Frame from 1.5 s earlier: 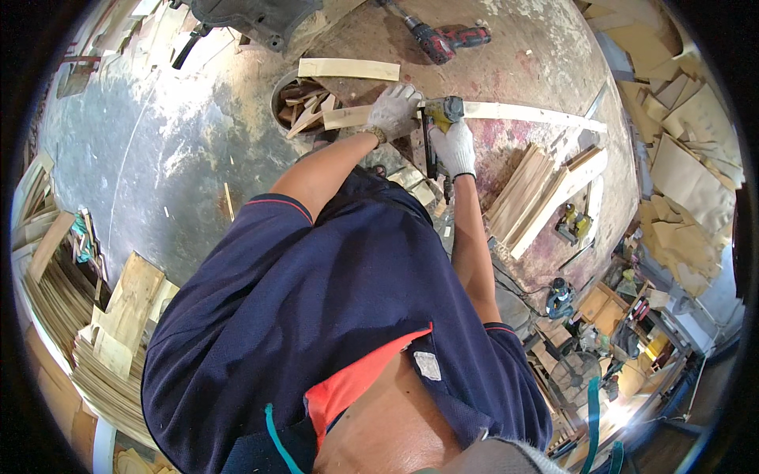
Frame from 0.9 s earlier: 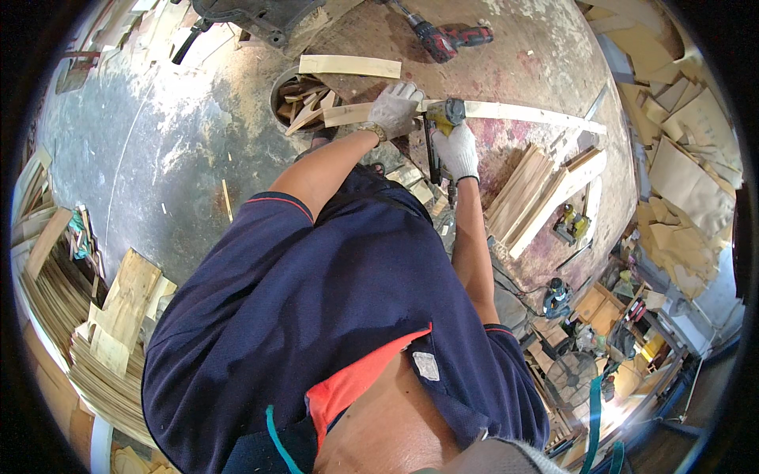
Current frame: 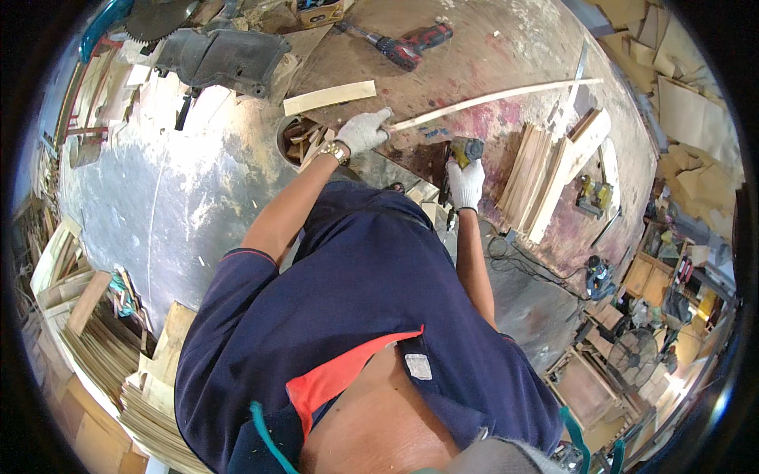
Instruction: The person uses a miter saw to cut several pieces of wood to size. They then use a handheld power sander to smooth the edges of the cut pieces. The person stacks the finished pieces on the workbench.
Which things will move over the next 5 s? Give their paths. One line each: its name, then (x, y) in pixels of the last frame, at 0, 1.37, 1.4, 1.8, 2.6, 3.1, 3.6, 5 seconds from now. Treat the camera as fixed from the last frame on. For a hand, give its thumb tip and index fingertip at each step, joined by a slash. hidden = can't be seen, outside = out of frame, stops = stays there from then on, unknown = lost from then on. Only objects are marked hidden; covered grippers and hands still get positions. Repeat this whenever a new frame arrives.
yellow pneumatic nail gun: (460, 155) (437, 127) (437, 127) (434, 126) (432, 118) (488, 185) (482, 179) (464, 151)
long wooden strip: (474, 102) (475, 97) (476, 98) (474, 98) (473, 98) (464, 100) (518, 88) (484, 96)
short wooden slat: (330, 96) (330, 96) (330, 96) (330, 96) (330, 96) (330, 96) (330, 96) (370, 141)
left hand: (389, 131)/(387, 116) (394, 140)/(397, 117) (394, 140)/(397, 116) (395, 139)/(397, 117) (394, 141)/(398, 116) (345, 165)/(341, 141) (386, 109)/(380, 83) (421, 129)/(414, 110)
right hand: (451, 158)/(462, 152) (427, 137)/(438, 128) (427, 135)/(439, 127) (426, 138)/(437, 128) (423, 129)/(434, 122) (478, 182)/(486, 177) (475, 180)/(485, 173) (454, 155)/(458, 153)

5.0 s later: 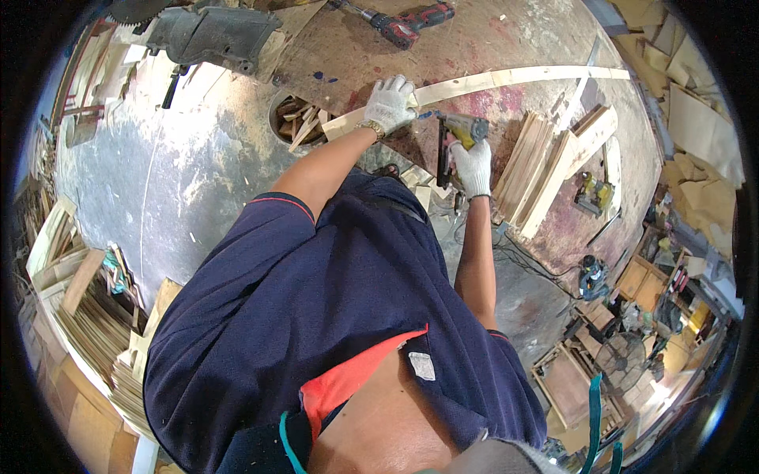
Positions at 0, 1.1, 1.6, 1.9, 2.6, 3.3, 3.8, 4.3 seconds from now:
yellow pneumatic nail gun: (460, 135) (440, 108) (448, 102) (448, 100) (467, 115) (470, 145) stops
long wooden strip: (486, 81) (491, 81) (489, 81) (489, 81) (480, 74) stops
left hand: (417, 109)/(411, 90) (403, 117)/(402, 90) (403, 116)/(404, 91) (405, 116)/(403, 91) (400, 97)/(398, 81) (401, 90)/(388, 72) (408, 98)/(399, 77) (406, 99)/(400, 82)
right hand: (449, 139)/(454, 138) (435, 117)/(442, 106) (440, 110)/(445, 108) (439, 105)/(443, 103) (454, 117)/(460, 117) (459, 144)/(466, 141) stops

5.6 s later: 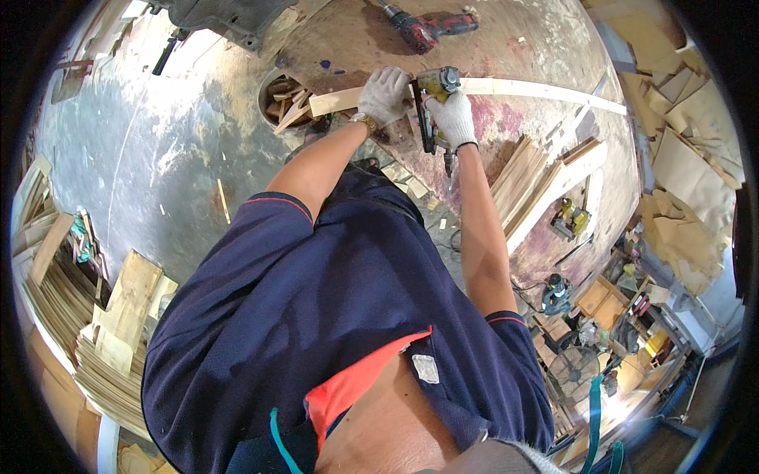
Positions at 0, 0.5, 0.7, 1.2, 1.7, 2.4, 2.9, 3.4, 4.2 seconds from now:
yellow pneumatic nail gun: (434, 91) (432, 93) (433, 97) (457, 129) (448, 129) (434, 116) (432, 114) (431, 108) (446, 114)
left hand: (408, 102)/(406, 77) (405, 102)/(407, 78) (409, 101)/(410, 78) (393, 102)/(400, 82) (392, 113)/(395, 85) (393, 110)/(397, 79) (392, 106)/(398, 79) (393, 118)/(399, 81) (395, 116)/(399, 81)
right hand: (424, 98)/(432, 100) (424, 103)/(433, 97) (423, 106)/(432, 100) (446, 130)/(453, 130) (437, 134)/(441, 129) (429, 121)/(440, 116) (427, 121)/(436, 115) (426, 114)/(436, 108) (439, 121)/(444, 118)

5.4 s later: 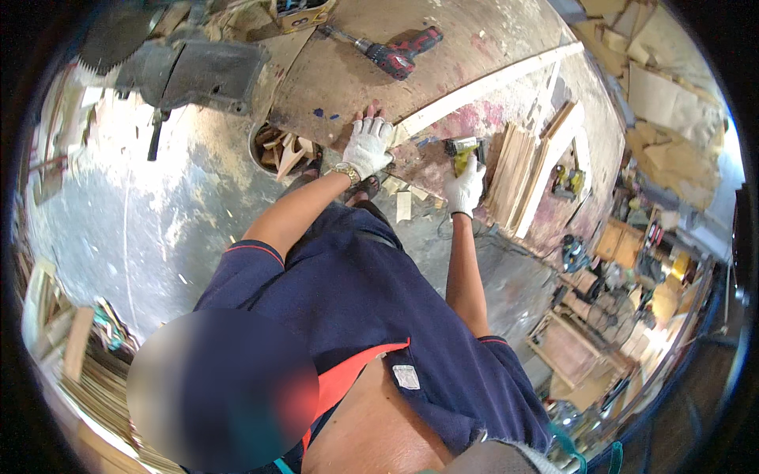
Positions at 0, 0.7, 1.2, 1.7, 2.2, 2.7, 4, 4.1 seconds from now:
yellow pneumatic nail gun: (464, 155) (458, 174) stops
long wooden strip: (471, 91) (369, 114) (211, 144) (256, 112) (225, 117) (244, 115) (259, 75) (261, 77)
left hand: (394, 154)/(384, 120) (233, 198)/(225, 171) (111, 211)/(103, 197) (101, 133)/(101, 122) (107, 133)/(109, 119) (152, 120)/(156, 101) (162, 73)/(153, 45) (162, 72)/(153, 44)
right hand: (450, 173)/(470, 154) (403, 125)/(391, 119) (291, 114)/(291, 113) (244, 109)/(248, 112) (258, 113)/(259, 117) (358, 137)/(354, 140) (329, 90)/(324, 97) (331, 88)/(325, 95)

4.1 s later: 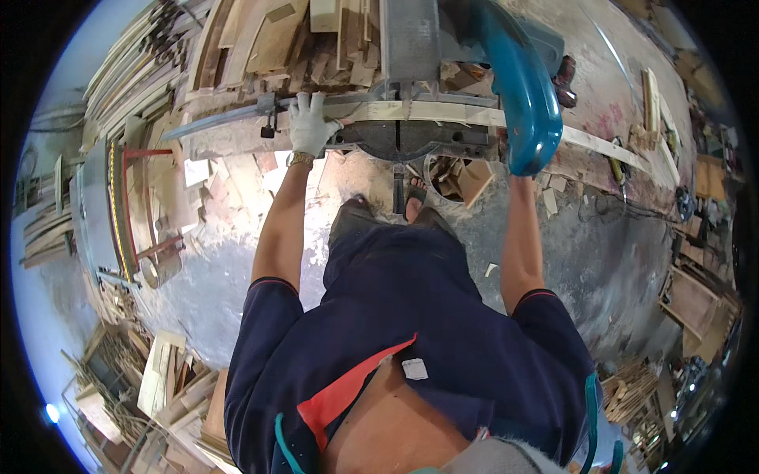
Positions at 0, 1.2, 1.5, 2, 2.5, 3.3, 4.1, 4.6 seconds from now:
long wooden strip: (466, 114) (486, 115) (468, 108) (463, 112) (452, 108) (425, 104) (441, 118) (444, 112)
teal and grey miter saw: (442, 77) (434, 66) (411, 99) (439, 84) (421, 58) (389, 94) (427, 88) (429, 112)
left hand: (344, 119)/(319, 92) (347, 109)/(322, 79) (356, 106)/(333, 77) (358, 112)/(332, 82) (361, 112)/(340, 83) (357, 112)/(337, 82) (346, 105)/(317, 70) (348, 106)/(317, 73)
right hand: (517, 115)/(512, 121) (391, 172)/(391, 179) (402, 162)/(405, 177) (403, 172)/(408, 179) (541, 28)/(557, 18) (507, 120)/(520, 97) (466, 15)/(475, 6) (461, 68)/(475, 33)

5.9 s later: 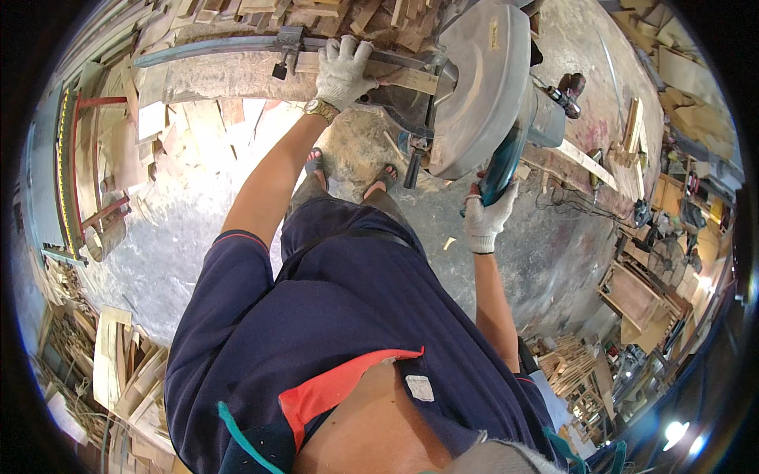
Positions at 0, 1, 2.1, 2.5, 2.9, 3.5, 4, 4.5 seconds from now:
yellow pneumatic nail gun: hidden hidden (599, 178) (599, 178) (599, 178) (599, 178) (599, 178) (593, 162)
long wooden strip: (569, 152) (560, 150) (560, 150) (560, 150) (560, 150) (538, 134) (558, 105) (516, 101)
short wooden slat: hidden (380, 69) (434, 160) (455, 184) (486, 200) (535, 169) (546, 171) (530, 153)
teal and grey miter saw: (480, 101) (487, 95) (495, 51) stops
left hand: (376, 81)/(370, 46) (372, 82)/(360, 38) (388, 172)/(383, 147) (406, 174)/(412, 153) (467, 212)/(484, 184) (534, 179)/(528, 165) (546, 179)/(539, 166) (543, 163)/(548, 148)
right hand: (475, 187)/(508, 165) (490, 184)/(514, 158) (487, 159)/(473, 164) (493, 221)/(496, 208) (504, 202)/(497, 202) (571, 153)/(559, 147) (580, 114)/(573, 110) (577, 165)/(590, 155)

